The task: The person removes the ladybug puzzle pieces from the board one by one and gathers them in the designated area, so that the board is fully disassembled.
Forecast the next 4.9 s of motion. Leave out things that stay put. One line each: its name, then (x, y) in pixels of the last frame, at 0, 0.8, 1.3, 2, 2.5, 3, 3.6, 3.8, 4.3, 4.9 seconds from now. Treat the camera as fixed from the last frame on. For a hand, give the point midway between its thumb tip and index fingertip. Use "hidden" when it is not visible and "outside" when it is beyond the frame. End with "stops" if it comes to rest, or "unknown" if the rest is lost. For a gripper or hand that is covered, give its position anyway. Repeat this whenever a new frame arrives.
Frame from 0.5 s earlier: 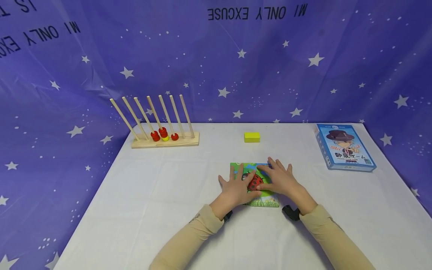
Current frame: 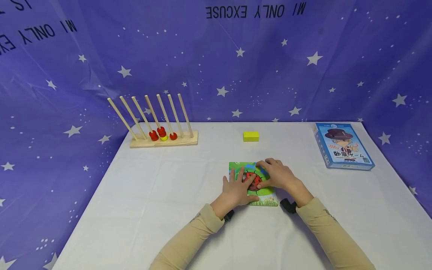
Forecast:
blue and green corner puzzle piece: hidden (264, 168) (264, 169) (263, 168) (263, 168) (273, 170) (312, 170) (316, 173) stops
right hand: (256, 177) (258, 176) (258, 176) (257, 175) (262, 169) (272, 171) (310, 171) (314, 173) (291, 165) (258, 174)

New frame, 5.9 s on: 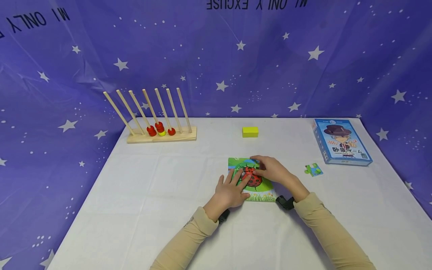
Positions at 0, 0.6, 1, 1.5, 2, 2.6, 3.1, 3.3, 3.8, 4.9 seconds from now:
blue, green and red edge puzzle piece: (251, 165) (276, 160) (292, 165) stops
green corner puzzle piece with ladybug eye: (235, 164) (235, 164) (235, 164) (235, 164) (235, 164) (235, 164) (235, 164) (235, 164) (235, 164) (245, 162)
right hand: (251, 165) (278, 162) (293, 167) (287, 164) (244, 166) (241, 167) (241, 167) (239, 167) (239, 166) (248, 162)

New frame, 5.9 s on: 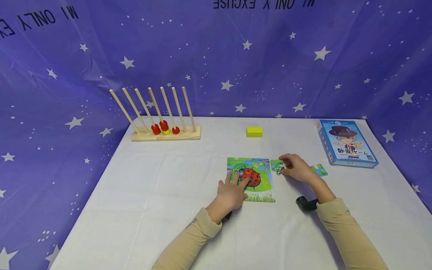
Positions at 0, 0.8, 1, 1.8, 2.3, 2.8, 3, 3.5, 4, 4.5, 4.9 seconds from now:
red and light green edge puzzle piece: (263, 178) (263, 178) (263, 178) (263, 177) (289, 173) (321, 188) stops
right hand: (280, 165) (265, 180) (264, 180) (264, 178) (290, 175) (319, 189) (321, 189) (319, 185) (269, 174) (249, 178) (249, 177)

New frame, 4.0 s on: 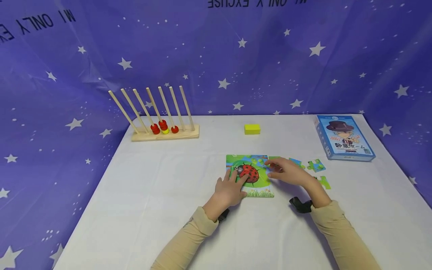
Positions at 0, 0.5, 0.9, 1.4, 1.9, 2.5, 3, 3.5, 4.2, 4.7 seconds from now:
red black-spotted puzzle piece: (249, 174) (248, 173) (248, 172) (249, 170) (258, 170) (300, 182) stops
left hand: (247, 185) (245, 188) (246, 188) (247, 189) (247, 190) (247, 190) (247, 190) (247, 190) (244, 194) (244, 195)
right hand: (266, 170) (248, 174) (247, 174) (248, 173) (259, 170) (299, 180) (299, 183) (263, 175) (239, 176) (238, 175)

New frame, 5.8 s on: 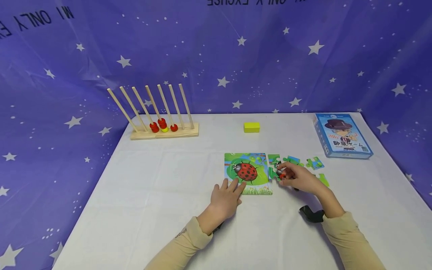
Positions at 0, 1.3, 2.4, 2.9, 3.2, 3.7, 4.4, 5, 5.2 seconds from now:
light green and white corner puzzle piece: (263, 187) (262, 186) (281, 182) (322, 194) (328, 200) stops
left hand: (243, 193) (242, 192) (243, 191) (243, 192) (243, 192) (240, 191) (233, 193) stops
right hand: (278, 176) (260, 184) (280, 183) (322, 196) (328, 202) (318, 194) (248, 187) stops

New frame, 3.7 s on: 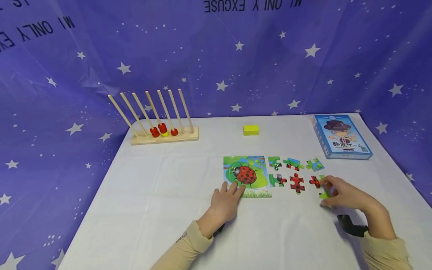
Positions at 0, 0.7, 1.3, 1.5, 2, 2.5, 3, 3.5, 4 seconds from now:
grass edge puzzle piece with ladybug legs: (248, 191) (246, 190) (246, 189) (246, 188) (272, 181) (303, 197) stops
left hand: (240, 194) (234, 196) (233, 195) (233, 195) (232, 194) (233, 194) (233, 195) (231, 197) (229, 189)
right hand: (319, 195) (249, 189) (249, 190) (249, 189) (274, 182) (305, 199) (304, 204) (261, 186) (235, 185)

